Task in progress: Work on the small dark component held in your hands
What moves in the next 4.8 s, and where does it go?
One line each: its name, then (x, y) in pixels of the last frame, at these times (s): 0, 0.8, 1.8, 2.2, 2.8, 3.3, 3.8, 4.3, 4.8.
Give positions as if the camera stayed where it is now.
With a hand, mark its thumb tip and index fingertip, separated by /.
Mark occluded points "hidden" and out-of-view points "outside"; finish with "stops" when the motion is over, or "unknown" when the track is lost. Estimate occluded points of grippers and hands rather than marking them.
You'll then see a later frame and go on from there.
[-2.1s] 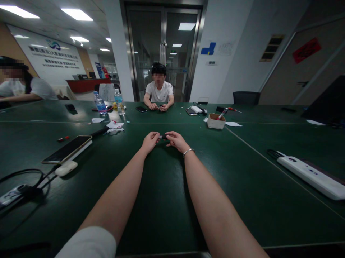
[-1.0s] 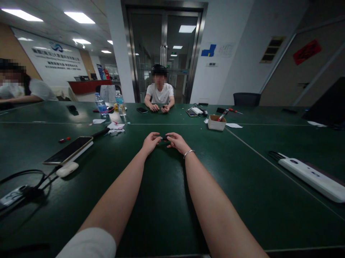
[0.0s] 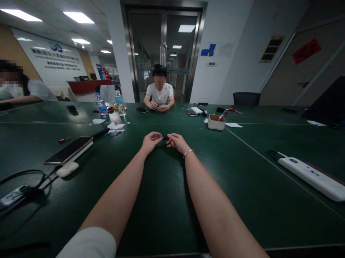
left hand: (162, 140)/(160, 136) (162, 138)/(160, 136) (161, 138)/(159, 136) (161, 138)/(159, 136) (160, 138)/(159, 136) (162, 138)/(160, 136) (163, 138)/(161, 136) (163, 139)/(161, 137) (158, 133)/(158, 139)

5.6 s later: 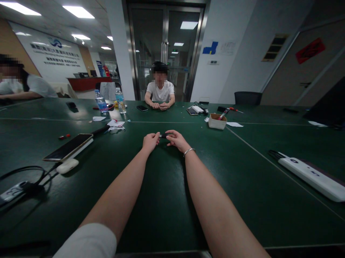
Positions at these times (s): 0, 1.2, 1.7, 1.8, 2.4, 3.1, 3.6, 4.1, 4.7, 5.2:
left hand: (160, 132)/(159, 140) (162, 135)/(161, 132) stops

